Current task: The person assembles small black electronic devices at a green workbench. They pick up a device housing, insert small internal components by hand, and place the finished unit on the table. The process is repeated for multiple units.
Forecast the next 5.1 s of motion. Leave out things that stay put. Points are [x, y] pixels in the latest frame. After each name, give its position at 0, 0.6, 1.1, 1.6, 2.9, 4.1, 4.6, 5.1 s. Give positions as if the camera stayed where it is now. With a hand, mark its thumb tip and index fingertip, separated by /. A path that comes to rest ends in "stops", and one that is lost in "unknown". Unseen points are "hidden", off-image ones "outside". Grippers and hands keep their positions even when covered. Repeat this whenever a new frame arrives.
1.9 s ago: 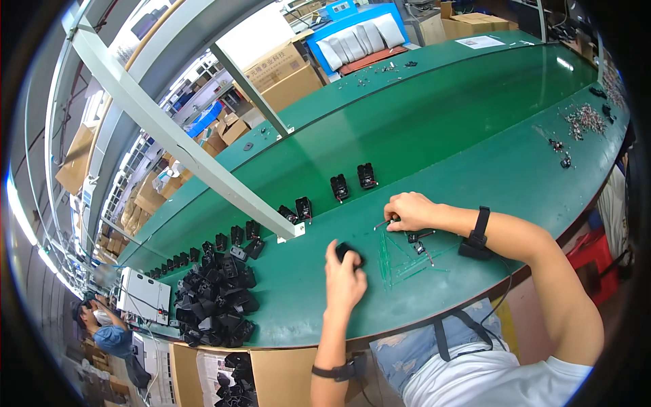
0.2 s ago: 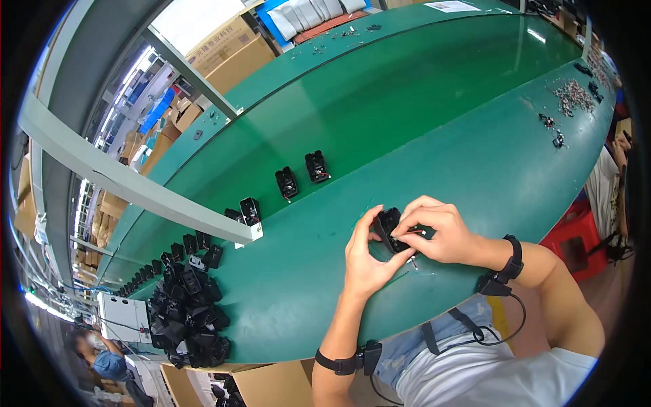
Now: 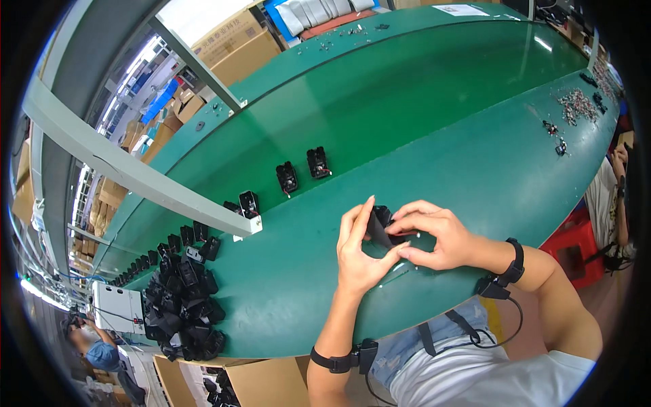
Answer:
black plastic housing: [384, 227] [392, 233] [388, 234] [369, 223] [314, 169] stops
black plastic housing: hidden hidden hidden hidden [325, 261] [380, 214] [388, 216] [392, 231]
small wired component: hidden hidden hidden hidden [392, 229] [391, 230] [398, 215] [398, 233]
left hand: [404, 243]/[373, 197] [409, 245]/[381, 201] [408, 243]/[379, 201] [373, 243]/[345, 214] [341, 259]/[318, 241] [391, 233]/[375, 189] [401, 239]/[376, 196] [360, 212]/[396, 217]
right hand: [404, 250]/[394, 229] [408, 244]/[399, 237] [408, 241]/[400, 239] [395, 226]/[391, 217] [392, 238]/[383, 233] [404, 234]/[395, 225] [408, 218]/[407, 211] [406, 231]/[408, 225]

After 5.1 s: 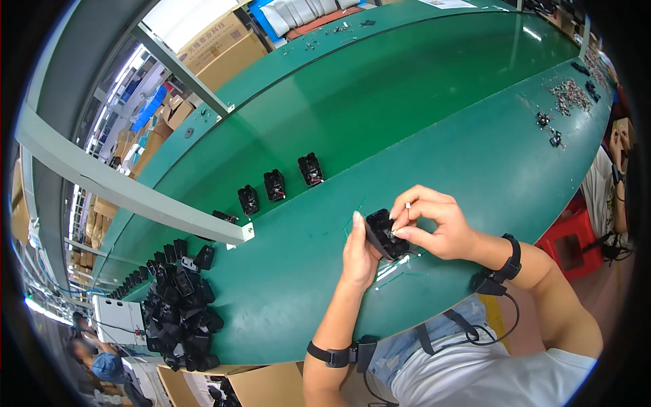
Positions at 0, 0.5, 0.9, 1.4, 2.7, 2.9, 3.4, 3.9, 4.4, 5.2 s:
black plastic housing: [386, 234] [382, 233] [378, 237] [369, 246] [354, 253] [309, 255] [312, 169] [301, 173] stops
black plastic housing: hidden hidden hidden hidden [221, 342] [221, 342] [225, 339] [269, 296] [367, 211] [370, 216]
small wired component: hidden hidden hidden hidden [391, 254] [391, 254] [391, 254] [395, 250] [407, 219] [411, 223]
left hand: [352, 214]/[389, 217] [350, 211]/[387, 212] [352, 210]/[390, 214] [352, 214]/[394, 212] [350, 202]/[375, 238] [309, 221]/[337, 229] [239, 333]/[209, 325] [279, 281]/[255, 267] [376, 218]/[356, 195] [381, 223]/[360, 200]
right hand: [399, 232]/[402, 226] [395, 246]/[397, 237] [396, 244]/[395, 238] [397, 243]/[396, 237] [393, 222]/[385, 226] [351, 244]/[346, 231] [327, 175]/[321, 160] [403, 252]/[389, 247] [409, 211]/[399, 212] [415, 230]/[409, 221]

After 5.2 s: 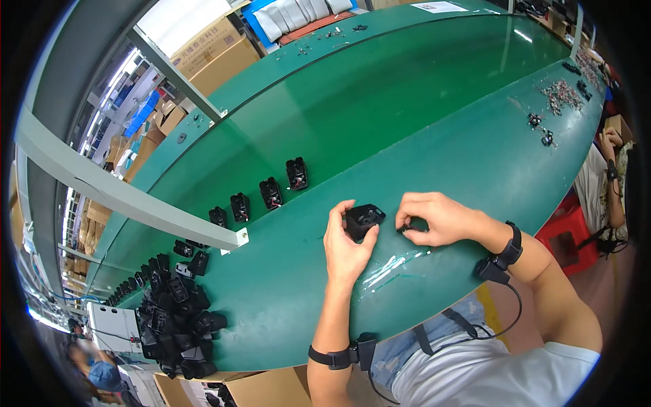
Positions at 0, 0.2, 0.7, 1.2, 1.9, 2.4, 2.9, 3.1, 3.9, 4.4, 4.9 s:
black plastic housing: [363, 221] [384, 224] [377, 219] [374, 221] [388, 224] [386, 220] [380, 221] [380, 224] [323, 165] [298, 175] [298, 175]
black plastic housing: hidden hidden hidden hidden hidden hidden hidden hidden hidden [205, 324] [272, 267]
small wired component: [404, 227] [405, 213] [398, 222] [402, 228] [396, 230] [398, 229] hidden hidden hidden hidden hidden
left hand: [374, 227]/[353, 205] [389, 236]/[371, 206] [378, 227]/[366, 199] [373, 232]/[368, 200] [390, 247]/[380, 207] [381, 230]/[374, 202] [379, 217]/[376, 216] [379, 213]/[378, 217] [221, 302]/[201, 298] [224, 328]/[206, 320] [295, 270]/[272, 268]
right hand: [408, 233]/[402, 225] [408, 217]/[405, 207] [403, 234]/[385, 212] [406, 235]/[397, 216] [405, 232]/[403, 225] [402, 246]/[389, 225] [399, 239]/[389, 226] [402, 242]/[394, 231] [334, 178]/[333, 165] [345, 183]/[335, 170] [426, 246]/[421, 235]

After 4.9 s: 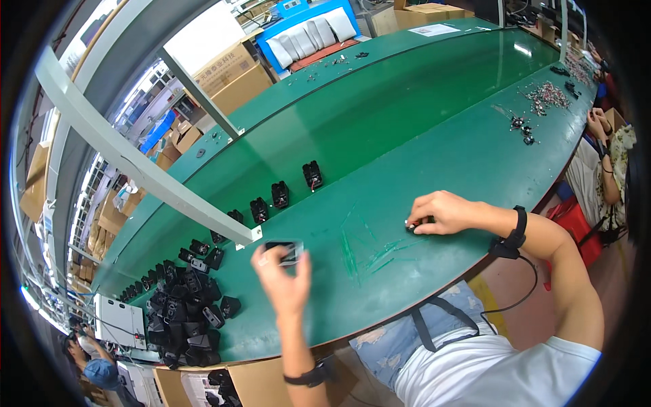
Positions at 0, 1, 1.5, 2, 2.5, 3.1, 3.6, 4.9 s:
black plastic housing: [283, 252] [369, 215] [368, 213] [372, 211] [375, 217] [336, 167] hidden [309, 165]
small wired component: [412, 226] [379, 226] [380, 227] hidden hidden hidden hidden hidden
bunch of small wired components: [523, 129] [523, 129] [523, 129] [523, 129] [523, 129] [523, 129] [523, 129] [372, 213]
left hand: [303, 256]/[283, 253] [390, 238]/[363, 206] [389, 241]/[361, 203] [391, 234]/[366, 197] [371, 236]/[369, 203] [284, 276]/[269, 262] [237, 316]/[222, 310] [344, 222]/[324, 211]
right hand: [418, 234]/[413, 226] [387, 226]/[380, 222] [393, 245]/[380, 232] [393, 231]/[384, 227] [392, 228]/[385, 229] [346, 181]/[340, 175] [391, 167]/[380, 150] [371, 189]/[357, 191]

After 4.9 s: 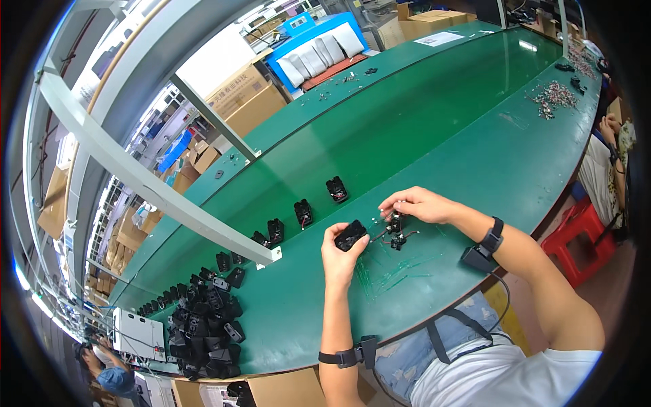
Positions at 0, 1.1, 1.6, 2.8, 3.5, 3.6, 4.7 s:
black plastic housing: [350, 235] [380, 228] [394, 230] [375, 223] [389, 229] [390, 228] [399, 216]
small wired component: hidden [406, 212] [398, 220] [398, 219] [401, 227] [400, 231] [404, 233]
left hand: [368, 238]/[349, 227] [397, 241]/[375, 224] [413, 249]/[394, 225] [389, 240]/[380, 221] [405, 238]/[384, 224] [405, 238]/[383, 225] [415, 238]/[394, 217]
right hand: [392, 205]/[380, 207] [407, 211]/[396, 204] [406, 218]/[398, 211] [406, 222]/[403, 210] [407, 228]/[409, 225] [405, 233]/[408, 229] [406, 232]/[414, 229]

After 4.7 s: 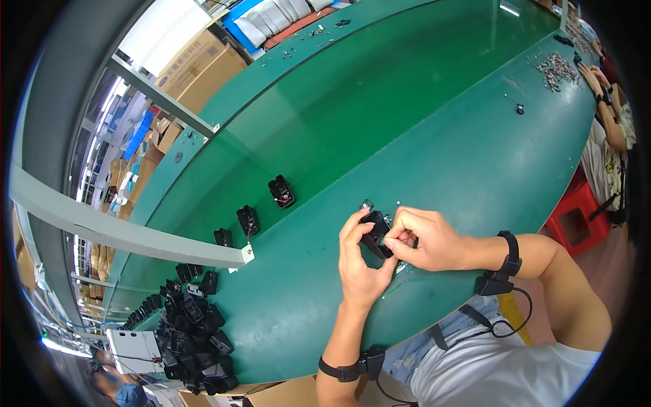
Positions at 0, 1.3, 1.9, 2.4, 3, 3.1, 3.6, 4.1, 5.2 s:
black plastic housing: [377, 234] [373, 238] [375, 243] [376, 249] [315, 158] [318, 156] [292, 184] stops
bunch of black plastic housings: hidden hidden hidden hidden [203, 324] [203, 324] [203, 324] [214, 339] [279, 321]
left hand: [399, 243]/[370, 223] [391, 244]/[364, 207] [398, 241]/[371, 212] [405, 243]/[372, 211] [222, 341]/[196, 343] [210, 344]/[184, 347] [223, 363]/[184, 363] [244, 364]/[203, 361] [317, 313]/[253, 315]
right hand: [388, 242]/[398, 236] [393, 246]/[384, 237] [391, 238]/[394, 242] [397, 234]/[397, 236] [330, 164]/[327, 152] [331, 165]/[329, 151] [215, 303]/[197, 280] [211, 326]/[198, 299] [289, 307]/[261, 293]

